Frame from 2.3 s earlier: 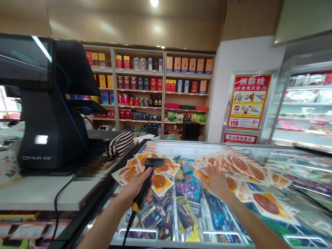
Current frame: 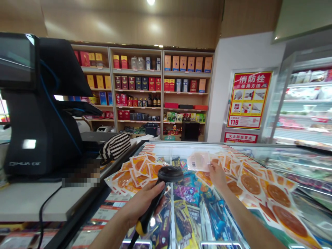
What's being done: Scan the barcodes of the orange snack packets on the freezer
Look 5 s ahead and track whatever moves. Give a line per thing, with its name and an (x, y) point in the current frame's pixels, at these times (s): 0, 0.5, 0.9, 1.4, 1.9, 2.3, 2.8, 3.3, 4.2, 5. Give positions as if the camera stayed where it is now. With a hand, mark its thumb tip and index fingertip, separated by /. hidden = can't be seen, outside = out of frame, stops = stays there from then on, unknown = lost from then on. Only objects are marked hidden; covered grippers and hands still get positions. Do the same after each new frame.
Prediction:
black and yellow barcode scanner: (160, 190) (157, 190) (154, 190) (151, 191) (151, 191) (148, 184) (157, 177) (187, 173) (192, 178) (215, 171)
orange snack packet: (199, 161) (193, 160) (191, 161) (188, 160) (189, 160) (217, 149) (241, 164) hidden hidden hidden
orange snack packet: hidden hidden hidden hidden hidden hidden hidden hidden (156, 159) (170, 166)
left hand: (164, 182)/(163, 194) (161, 184)/(160, 193) (159, 185)/(158, 194) (156, 186)/(155, 197) (155, 187)/(155, 196) (153, 175)/(152, 187) (160, 166)/(160, 175) unknown
right hand: (209, 165)/(206, 165) (203, 163)/(200, 165) (202, 163)/(198, 164) (199, 158)/(194, 158) (199, 158)/(195, 158) (227, 153)/(226, 150) (246, 167)/(243, 165) (186, 165)/(182, 168) (188, 168)/(185, 176) (209, 164)/(208, 168)

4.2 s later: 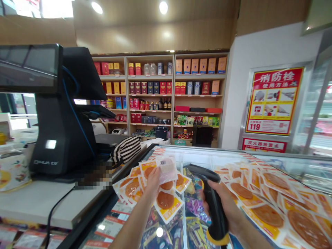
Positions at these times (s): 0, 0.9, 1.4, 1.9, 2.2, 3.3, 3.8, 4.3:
black and yellow barcode scanner: (211, 196) (242, 190) (264, 195) (287, 200) (291, 199) (247, 197) (239, 204) (264, 194)
orange snack packet: (167, 168) (184, 178) (213, 183) (215, 175) (216, 170) (221, 186) stops
orange snack packet: hidden hidden hidden hidden hidden hidden (180, 170) (192, 171)
left hand: (161, 166)/(164, 166) (177, 172)/(178, 171) (206, 183)/(207, 175) unknown
right hand: (206, 182)/(202, 192) (234, 180)/(232, 184) unknown

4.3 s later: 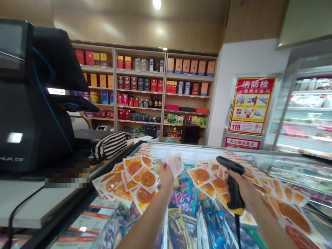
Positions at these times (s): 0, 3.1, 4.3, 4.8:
black and yellow barcode scanner: (233, 181) (201, 198) hidden hidden
orange snack packet: hidden (153, 166) hidden (212, 173)
left hand: (169, 164)/(170, 163) (150, 166)/(151, 163) unknown
right hand: (227, 172)/(227, 176) (196, 185)/(191, 193) unknown

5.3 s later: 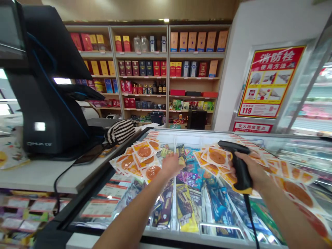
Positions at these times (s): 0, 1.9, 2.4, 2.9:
black and yellow barcode scanner: (239, 164) (225, 161) (274, 167) (258, 165)
orange snack packet: (153, 172) hidden (225, 153) (228, 162)
right hand: (234, 155)/(232, 158) (221, 151)/(219, 156) (268, 157)/(267, 164) (254, 155)/(252, 160)

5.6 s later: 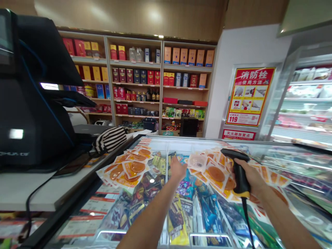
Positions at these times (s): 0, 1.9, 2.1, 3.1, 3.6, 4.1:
black and yellow barcode scanner: (239, 170) (185, 178) (191, 176) (227, 167) (258, 173) (226, 170)
orange snack packet: (136, 167) (153, 163) (160, 159) (194, 167) (216, 173) (205, 163)
right hand: (233, 161)/(234, 167) (181, 167)/(179, 174) (187, 165)/(184, 172) (223, 159)/(221, 162) (253, 164)/(250, 168) (222, 160)/(220, 164)

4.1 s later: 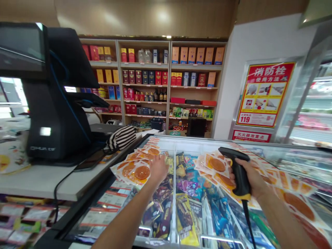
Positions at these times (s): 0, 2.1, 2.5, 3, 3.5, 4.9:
black and yellow barcode scanner: (239, 172) (232, 169) (242, 173) (256, 178) (211, 173) (179, 163)
orange snack packet: hidden (181, 154) (217, 163) (214, 169) stops
left hand: (167, 165)/(166, 157) (176, 151)/(178, 151) (207, 155)/(209, 155) (199, 168)/(200, 161) (156, 163)/(152, 153) (175, 166)/(180, 163)
right hand: (234, 161)/(232, 165) (228, 159)/(226, 164) unknown

